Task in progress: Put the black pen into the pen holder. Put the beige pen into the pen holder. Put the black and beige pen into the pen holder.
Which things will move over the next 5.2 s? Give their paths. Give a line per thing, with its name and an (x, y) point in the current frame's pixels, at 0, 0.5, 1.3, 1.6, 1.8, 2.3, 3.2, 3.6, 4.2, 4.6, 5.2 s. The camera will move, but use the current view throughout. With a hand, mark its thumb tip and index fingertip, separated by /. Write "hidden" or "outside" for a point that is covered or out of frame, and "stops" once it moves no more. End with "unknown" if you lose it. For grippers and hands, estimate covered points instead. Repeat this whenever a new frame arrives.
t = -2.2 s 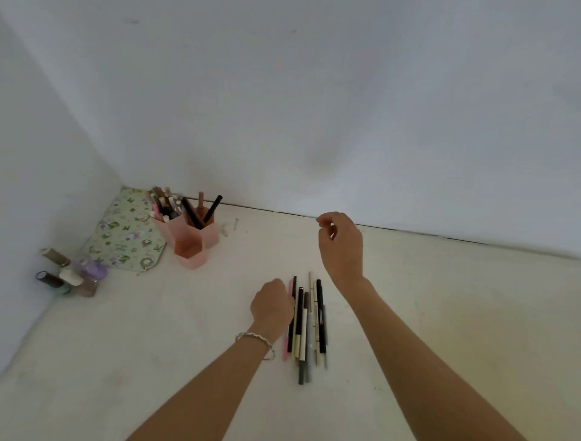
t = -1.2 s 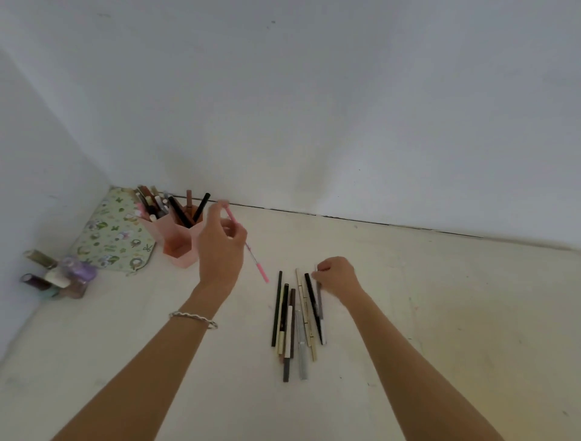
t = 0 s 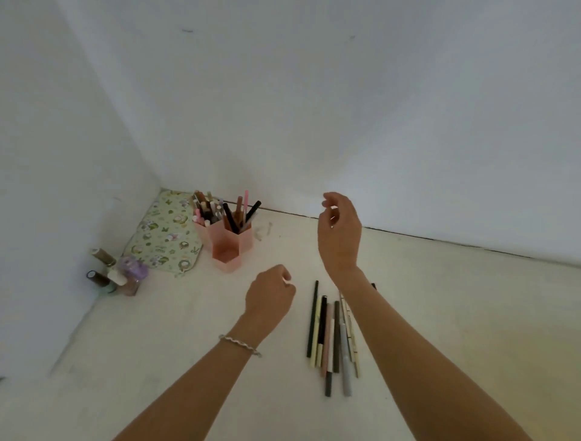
thin green-black pen: (312, 318) (312, 315) (254, 205) (233, 195) hidden hidden hidden hidden hidden hidden hidden
black pen: (375, 289) (375, 289) (384, 265) (334, 234) (301, 216) (246, 212) (246, 212) (246, 212) (246, 212) (246, 212) hidden
pale yellow pen: (316, 332) (316, 332) (316, 332) (316, 332) (316, 332) (316, 332) (315, 308) (312, 295) (230, 205) (234, 220) (234, 220)
beige banded pen: (353, 340) (353, 340) (353, 340) (353, 340) (353, 340) (353, 340) (353, 340) (360, 332) (320, 239) (269, 202) (248, 222)
left hand: (286, 285)/(288, 278) (323, 301)/(313, 310) (250, 188)/(237, 163) (234, 193)/(230, 180) (222, 189)/(219, 177) (210, 219)/(215, 199) (325, 295)/(319, 282) (316, 281)/(311, 263) (230, 194)/(224, 174) (210, 199)/(213, 181) (297, 295)/(300, 289)
right hand: (330, 214)/(323, 198) (406, 256)/(399, 245) (379, 251)/(384, 225) (336, 224)/(347, 197) (306, 208)/(321, 184) (253, 215)/(255, 205) (368, 302)/(365, 297) (357, 313)/(351, 311) (334, 222)/(349, 207) (286, 187)/(297, 174) (338, 228)/(332, 211)

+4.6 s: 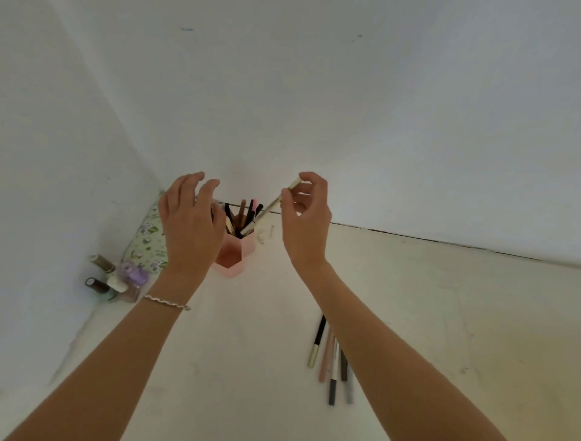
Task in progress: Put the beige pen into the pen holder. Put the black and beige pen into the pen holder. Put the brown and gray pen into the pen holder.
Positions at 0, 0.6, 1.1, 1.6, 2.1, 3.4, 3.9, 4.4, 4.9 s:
beige banded pen: (271, 206) (248, 226) (248, 226) hidden hidden hidden hidden hidden hidden
black pen with cream cap: (319, 336) (319, 336) (329, 321) (289, 257) (234, 198) hidden hidden hidden hidden
beige banded pen: (364, 331) (364, 331) (364, 331) (360, 285) (307, 209) (253, 222) (253, 222) hidden hidden
pinkish-brown pen: (327, 353) (327, 353) (327, 353) (327, 353) (327, 353) (327, 353) (325, 308) (226, 199) (240, 213)
light gray pen: (350, 383) (350, 383) (350, 383) (350, 383) (350, 383) (350, 383) (359, 369) (319, 257) (254, 219)
left hand: (209, 204)/(212, 185) (299, 301)/(302, 294) (337, 314)/(326, 321) (285, 245)/(267, 216) (237, 206)/(234, 188) (337, 309)/(328, 313) (327, 288)/(323, 279) (222, 185)/(221, 168) (205, 182)/(208, 164)
right hand: (288, 191)/(299, 178) (341, 232)/(334, 215) (386, 275)/(379, 260) (357, 284)/(358, 286) (315, 193)/(326, 173) (398, 269)/(387, 258) (359, 331)/(358, 328) (340, 235)/(339, 232) (266, 209)/(264, 202)

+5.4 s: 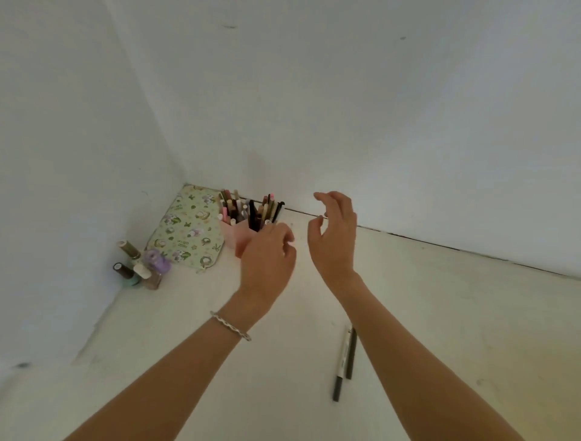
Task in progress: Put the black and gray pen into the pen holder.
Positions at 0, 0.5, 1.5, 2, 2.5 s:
white pen with dark gray cap: (342, 365) (328, 355) (257, 200) hidden hidden
dark brown pen: (351, 351) (351, 351) (338, 223) (269, 204) hidden
left hand: (286, 245)/(290, 240) (343, 326)/(343, 312) (255, 195)/(257, 190) (216, 173)/(219, 147) (256, 224)/(222, 197)
right hand: (320, 220)/(315, 197) (409, 272)/(400, 261) (345, 210)/(351, 189) (269, 200)/(265, 186) (242, 272)/(283, 225)

